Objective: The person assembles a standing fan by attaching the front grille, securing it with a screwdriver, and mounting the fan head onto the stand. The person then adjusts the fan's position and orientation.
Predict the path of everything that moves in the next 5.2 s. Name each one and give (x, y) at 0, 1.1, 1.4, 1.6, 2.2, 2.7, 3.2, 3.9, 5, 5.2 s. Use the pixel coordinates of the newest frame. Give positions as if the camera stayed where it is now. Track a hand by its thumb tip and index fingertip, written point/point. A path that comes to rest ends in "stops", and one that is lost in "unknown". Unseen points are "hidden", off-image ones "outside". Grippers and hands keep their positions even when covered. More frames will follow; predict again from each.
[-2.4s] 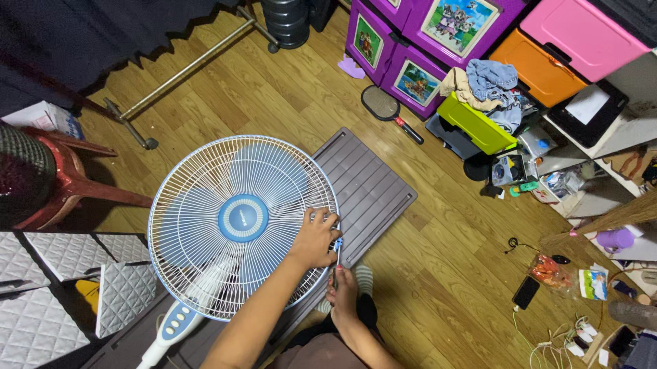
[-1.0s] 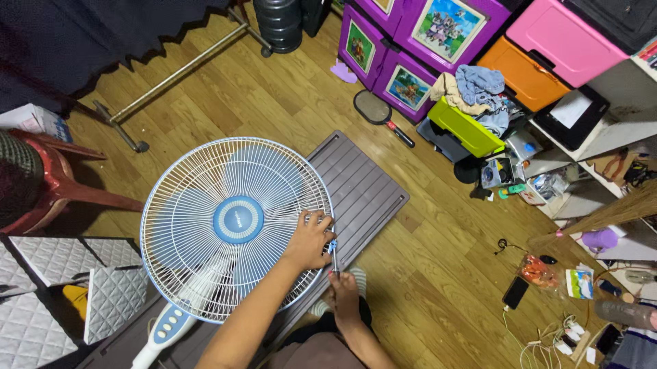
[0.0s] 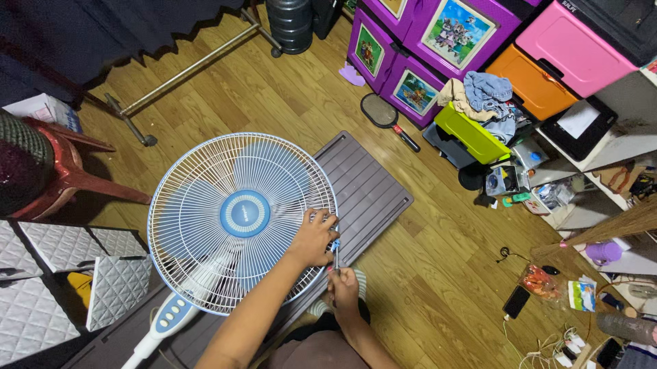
black-handled screwdriver: (337, 266) (349, 192) (339, 203) (340, 210) (346, 231) hidden hidden hidden hidden hidden
left hand: (328, 256)/(334, 237) (196, 280)/(164, 283) (187, 284)/(186, 287) (190, 284)/(186, 292) (185, 289)/(189, 286) (190, 289)/(191, 291) (204, 257)/(192, 288) (203, 255)/(186, 288) (226, 270)/(194, 276) (207, 293)/(178, 309)
right hand: (332, 268)/(334, 273) (347, 197)/(353, 187) (336, 210)/(342, 198) (333, 215)/(338, 204) (316, 159)/(318, 166) (297, 148)/(299, 150) (285, 139)/(290, 149) (273, 150)/(297, 148) (270, 167)/(264, 142) (283, 152)/(298, 130)

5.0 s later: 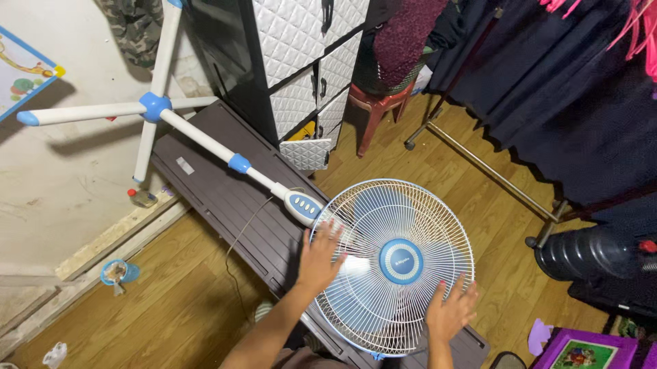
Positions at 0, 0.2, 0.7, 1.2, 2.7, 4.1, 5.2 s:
white and blue standing fan: (400, 261) (402, 263) (396, 265) (381, 272) (400, 277) (412, 282) (419, 295)
left hand: (345, 254)/(339, 226) (320, 236)/(307, 213) (285, 215)/(299, 193) (269, 211)/(292, 191) (252, 206)/(252, 205) (245, 242)/(244, 238) (253, 246)/(251, 242)
right hand: (442, 285)/(465, 276) (456, 295)/(479, 307) (442, 317)/(430, 319) (403, 336)/(392, 331) (429, 345)/(416, 338) outside/(424, 360) (335, 261)/(330, 251)

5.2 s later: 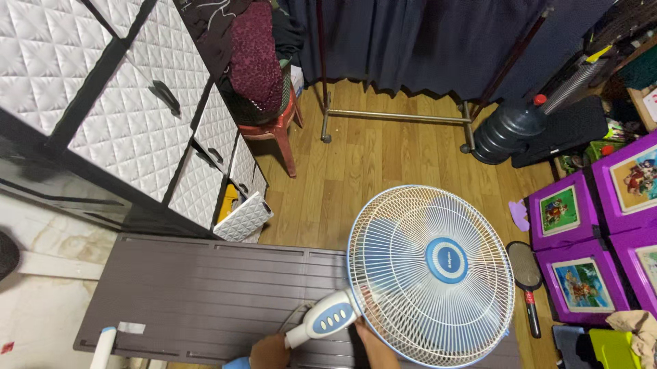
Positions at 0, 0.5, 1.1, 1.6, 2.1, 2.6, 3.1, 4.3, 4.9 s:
white and blue standing fan: (446, 260) (460, 239) (515, 181) (652, 170) outside outside (656, 132) (582, 106) (602, 85)
left hand: (287, 339)/(283, 337) (284, 345)/(279, 341) (316, 310)/(308, 308) (378, 273)/(369, 269) (435, 267)/(425, 262) (453, 279)/(431, 232) (438, 270)/(426, 266) (355, 296)/(341, 273) (353, 279)/(347, 250)
right hand: (366, 293)/(353, 286) (377, 267)/(369, 259) (419, 230)/(414, 222) (498, 207)/(492, 198) (561, 207)/(557, 199) (532, 216)/(532, 209) (519, 189)/(521, 181) (426, 205)/(423, 197) (435, 193)/(438, 184)

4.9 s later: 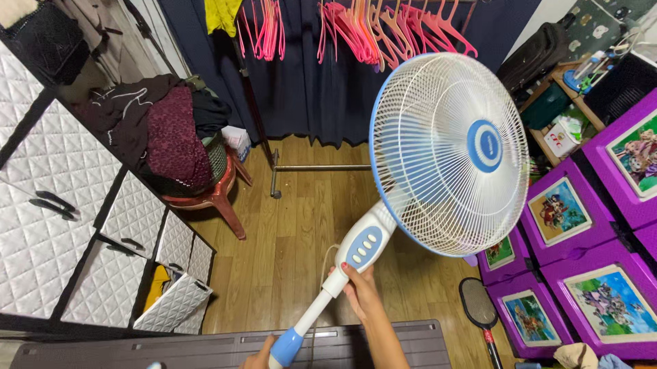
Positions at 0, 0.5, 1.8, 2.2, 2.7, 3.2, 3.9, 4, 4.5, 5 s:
white and blue standing fan: (481, 147) (588, 92) (612, 108) (626, 175) (601, 153) (596, 99) (613, 68) (600, 51) (532, 12) (460, 98)
left hand: (285, 359)/(279, 326) (313, 313)/(303, 281) (343, 226)/(337, 203) (354, 213)/(346, 192) (353, 201)/(334, 185) (398, 167)/(390, 122) (410, 151)/(382, 104) (393, 143)/(372, 97) (324, 109)/(309, 63) (272, 156)/(278, 121)
right hand: (344, 266)/(353, 252) (385, 219)/(395, 204) (393, 170)/(408, 148) (396, 180)/(414, 162) (372, 205)/(381, 193) (340, 221)/(344, 210) (364, 186)/(361, 174) (368, 173)/(364, 161) (353, 141)/(342, 130) (353, 149)/(338, 137)

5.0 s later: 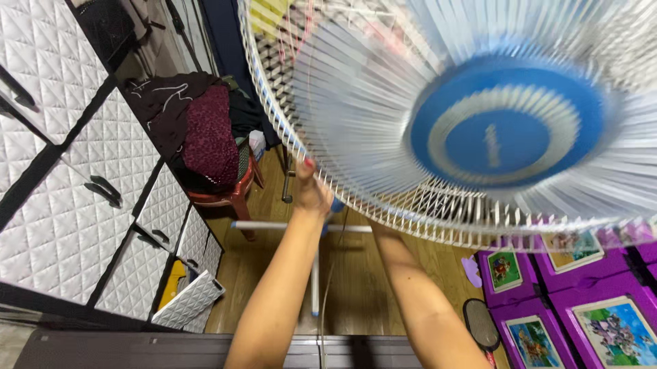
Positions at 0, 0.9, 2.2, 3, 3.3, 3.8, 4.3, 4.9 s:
white and blue standing fan: (498, 128) (346, 180) (336, 204) (328, 261) (322, 281) (337, 276) (335, 278) (334, 283)
left hand: (312, 166)/(314, 132) (256, 217)/(271, 190) (259, 237)/(266, 211) (270, 287)/(265, 266) (273, 312)/(268, 293) (285, 293)/(280, 277) (284, 304)/(276, 288) outside/(311, 368)
right hand: (381, 165)/(366, 153) (422, 215)/(396, 198) (431, 196)/(414, 179) (397, 247)/(384, 240) (390, 260)/(378, 254) (403, 265)/(391, 259) (408, 272)/(394, 266) (352, 344)/(347, 342)

